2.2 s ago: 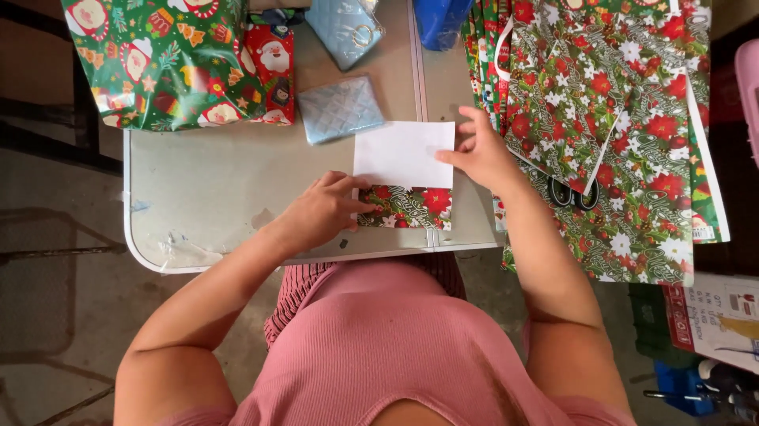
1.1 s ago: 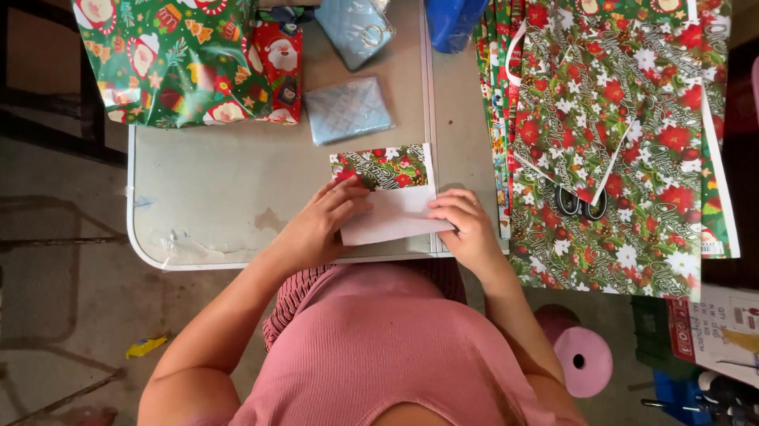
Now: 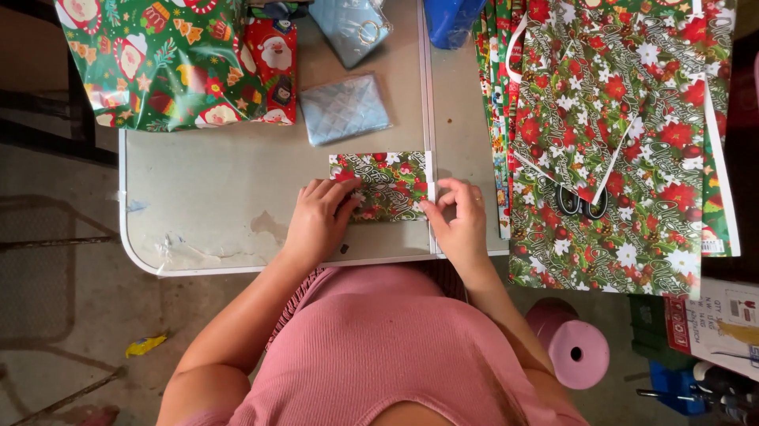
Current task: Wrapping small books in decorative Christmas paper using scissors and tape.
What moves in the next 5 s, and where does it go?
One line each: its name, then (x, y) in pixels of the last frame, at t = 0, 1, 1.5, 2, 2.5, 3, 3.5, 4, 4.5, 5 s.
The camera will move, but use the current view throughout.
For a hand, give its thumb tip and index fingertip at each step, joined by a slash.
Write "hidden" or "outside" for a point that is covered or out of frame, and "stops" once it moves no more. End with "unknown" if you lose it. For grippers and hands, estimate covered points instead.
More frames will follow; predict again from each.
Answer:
left hand: (358, 201)/(358, 183) (354, 202)/(362, 192) (382, 207)/(385, 204) (395, 223)/(396, 189) (393, 222)/(398, 194) (399, 221)/(399, 195) (338, 225)/(329, 200) (349, 234)/(359, 211) (355, 235)/(335, 153) (351, 236)/(331, 202)
right hand: (421, 201)/(438, 184) (422, 204)/(426, 197) (412, 192)/(425, 197) (418, 213)/(426, 202) (420, 219)/(424, 211) (405, 197)/(404, 187) (401, 218)/(403, 188) (400, 219)/(407, 180) stops

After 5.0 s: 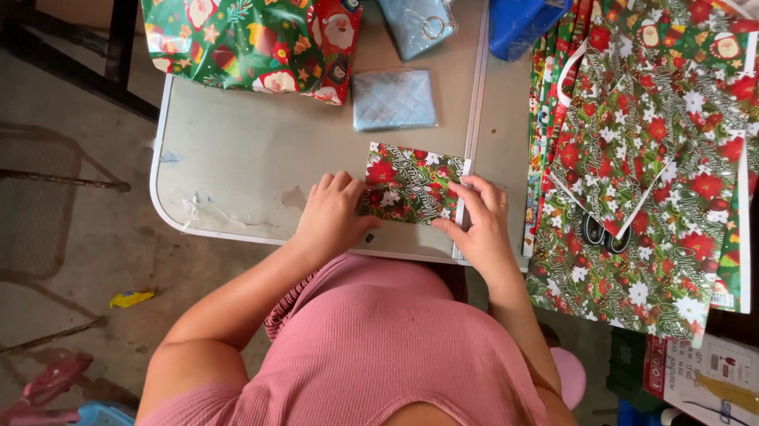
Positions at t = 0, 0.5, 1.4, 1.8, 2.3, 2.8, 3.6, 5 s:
left hand: (378, 228)/(364, 191) (375, 212)/(352, 171) (420, 276)/(437, 206) (402, 231)/(405, 168) (409, 189)/(396, 181) (408, 191)/(393, 180) (426, 220)/(422, 189) (388, 198)/(396, 197)
right hand: (431, 222)/(450, 184) (430, 222)/(451, 181) (416, 240)/(439, 204) (441, 231)/(442, 211) (446, 225)/(439, 212) (444, 225)/(442, 209) (422, 220)/(440, 197) (584, 34)/(581, 54)

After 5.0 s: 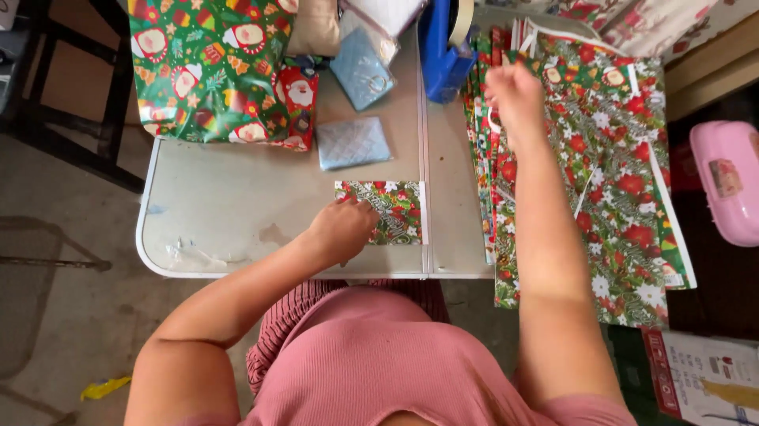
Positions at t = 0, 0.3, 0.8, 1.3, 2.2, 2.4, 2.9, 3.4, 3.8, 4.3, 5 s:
strip of clear tape: hidden (468, 34) (477, 88) (463, 100) (421, 181) (386, 205) (377, 222) (376, 220) (378, 220) (377, 216) (370, 220)
left hand: (358, 225)/(366, 224) (417, 154)/(420, 137) (477, 58)/(490, 54) (474, 81)/(485, 60) (389, 174)/(382, 175) (361, 212)/(358, 207) (359, 222)/(348, 199) (357, 221)/(347, 197) (357, 221)/(346, 197) (357, 221)/(346, 197) (326, 211)/(316, 182)
right hand: (485, 72)/(488, 87) (466, 33)/(471, 43) (473, 120)/(473, 121) (460, 128)/(456, 139) (448, 188)/(446, 185) (417, 210)/(401, 188) (397, 217)/(395, 200) (392, 223)/(398, 202) (400, 220)/(416, 205) (399, 209)/(402, 205) (386, 222)/(400, 213)

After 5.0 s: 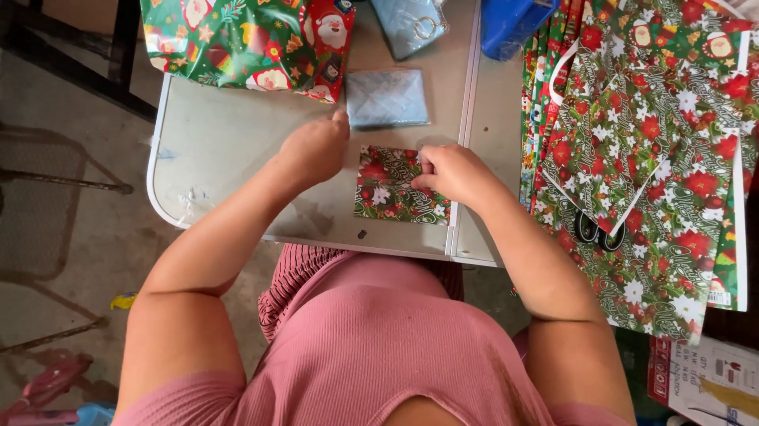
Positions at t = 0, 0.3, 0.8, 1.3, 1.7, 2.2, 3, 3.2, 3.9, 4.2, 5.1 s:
small poinsettia-print wrapping paper: (406, 186) (408, 185) (411, 189) (411, 199) (427, 198) (410, 179) stops
left hand: (350, 167)/(343, 133) (398, 269)/(400, 186) (433, 197)/(447, 130) (430, 192)/(454, 174) (451, 204)/(481, 159) (407, 221)/(409, 218) (390, 227)/(386, 226) (390, 221)/(381, 216) (405, 226)/(397, 217) (402, 222)/(388, 216) (401, 220)/(385, 217)
right hand: (414, 188)/(431, 180) (416, 190)/(434, 182) (475, 192)/(477, 175) (474, 209)/(475, 180) (461, 207)/(476, 180) (445, 226)/(437, 215) (431, 231)/(429, 231) (431, 225)/(434, 227) stops

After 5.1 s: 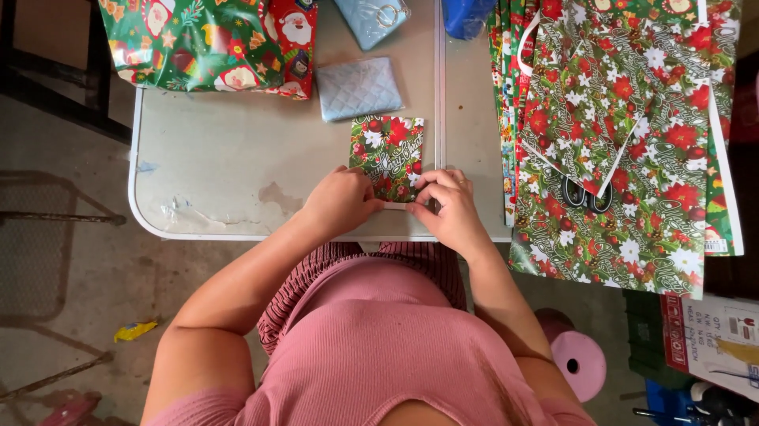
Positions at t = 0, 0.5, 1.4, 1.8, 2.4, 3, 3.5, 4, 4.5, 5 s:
strip of clear tape: hidden hidden hidden hidden hidden outside (498, 16) (499, 22) (496, 30) (422, 114)
left hand: (384, 206)/(368, 204) (384, 205)/(366, 205) (369, 203)/(352, 202) (354, 201)/(327, 199) (381, 237)/(387, 212) (379, 222)/(389, 202) (422, 135)/(417, 136) outside outside (375, 88)/(372, 97)
right hand: (408, 209)/(420, 207) (406, 206)/(421, 207) (416, 207)/(434, 204) (418, 208)/(434, 204) (442, 196)/(446, 194) outside (483, 66)/(479, 75) (484, 67)/(482, 77) (487, 64)/(482, 75) (447, 132)/(453, 134)

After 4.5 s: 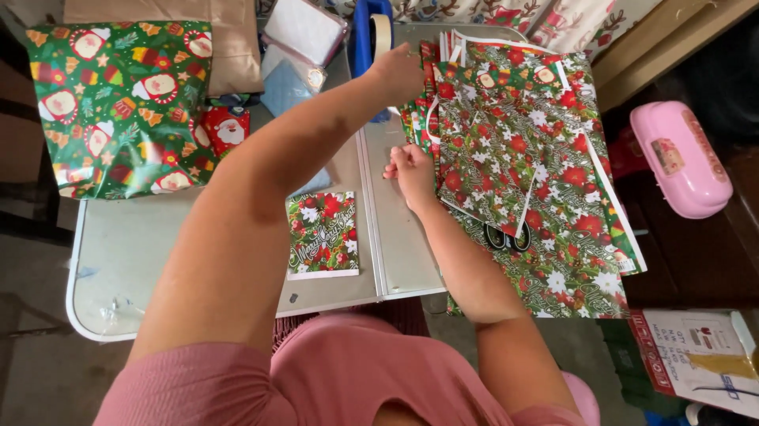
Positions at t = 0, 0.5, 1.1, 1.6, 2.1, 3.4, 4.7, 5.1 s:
small poinsettia-print wrapping paper: (321, 235) (321, 235) (320, 252) (325, 248) stops
strip of clear tape: (397, 122) (338, 200) (315, 295) (320, 288) stops
left hand: (400, 97)/(395, 94) (291, 186)/(290, 193) (288, 301)/(292, 264) (300, 295)/(298, 269) (300, 286)/(297, 266) (307, 286)/(296, 248) (305, 290)/(303, 260) (305, 290)/(302, 261)
right hand: (394, 149)/(392, 159) (365, 211)/(371, 212) (344, 293)/(360, 301) (340, 283)/(358, 289) (337, 284)/(354, 282) (331, 285)/(358, 283) (322, 288)/(360, 282) (335, 284)/(363, 280)

